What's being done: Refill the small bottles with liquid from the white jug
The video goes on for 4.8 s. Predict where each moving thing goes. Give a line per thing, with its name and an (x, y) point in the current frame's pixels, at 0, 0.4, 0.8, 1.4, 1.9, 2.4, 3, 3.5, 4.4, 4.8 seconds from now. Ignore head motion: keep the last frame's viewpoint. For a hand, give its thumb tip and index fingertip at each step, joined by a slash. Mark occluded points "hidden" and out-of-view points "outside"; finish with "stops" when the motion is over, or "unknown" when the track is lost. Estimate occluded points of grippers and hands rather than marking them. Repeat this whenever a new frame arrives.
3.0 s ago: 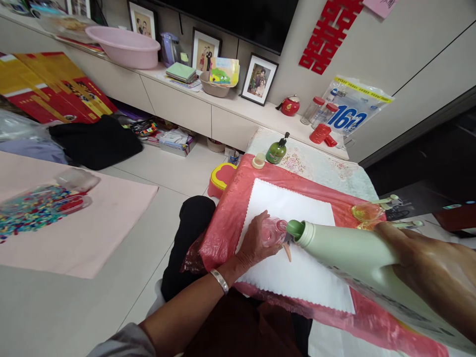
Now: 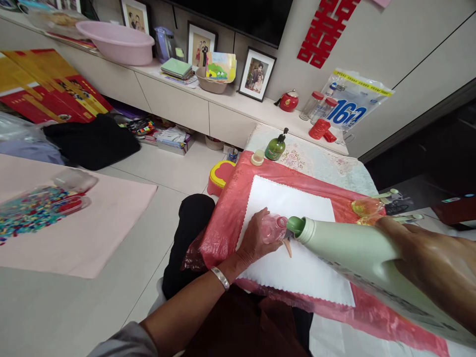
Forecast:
white detergent jug: (380, 267) (380, 267) (380, 267) (379, 268) (379, 268) (380, 269) (378, 269) (379, 272) (386, 211) (356, 204)
round pink bottle: (273, 229) (273, 228) (273, 229) (273, 229) (272, 229) (273, 228) (272, 229) (272, 228) (266, 222) (267, 225)
left hand: (280, 243)/(266, 210) (281, 243)/(266, 210) (281, 243)/(265, 210) (281, 243)/(266, 210) (281, 243)/(266, 210) (281, 243)/(266, 210) (280, 244)/(265, 210) (282, 247)/(264, 210) (274, 231)/(258, 209) (273, 232)/(259, 209)

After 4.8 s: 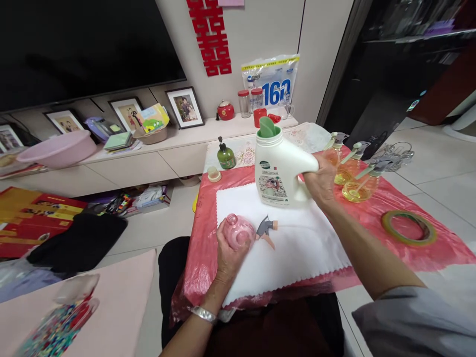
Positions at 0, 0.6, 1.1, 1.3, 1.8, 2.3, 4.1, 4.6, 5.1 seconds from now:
round pink bottle: (238, 232) (240, 233) (240, 235) (241, 232) (242, 233) (242, 233) hidden (231, 245) (233, 243)
gray and pink spray head: (265, 228) (265, 228) (264, 227) (266, 227) (297, 209) (272, 182) (227, 221) stops
left hand: (245, 235)/(226, 221) (247, 240)/(230, 221) (250, 240)/(230, 221) (252, 239)/(230, 221) stops

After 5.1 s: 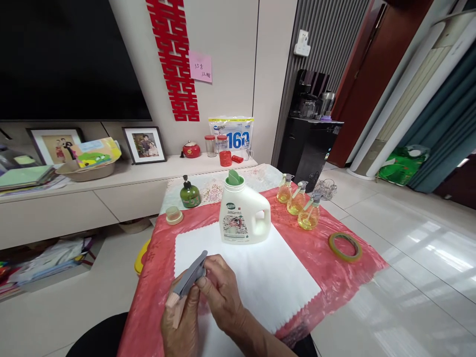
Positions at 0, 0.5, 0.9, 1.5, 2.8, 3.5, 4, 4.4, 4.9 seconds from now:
round pink bottle: (196, 304) (198, 301) (200, 299) (202, 300) (206, 297) (204, 299) (202, 302) (199, 305) hidden
gray and pink spray head: (190, 276) (189, 275) (188, 274) (190, 272) (194, 266) stops
right hand: (201, 278)/(195, 277) (202, 277)/(193, 278) (199, 282)/(199, 271) (202, 277)/(195, 272) (203, 278)/(200, 269) (201, 280)/(202, 270) (202, 281)/(200, 269) stops

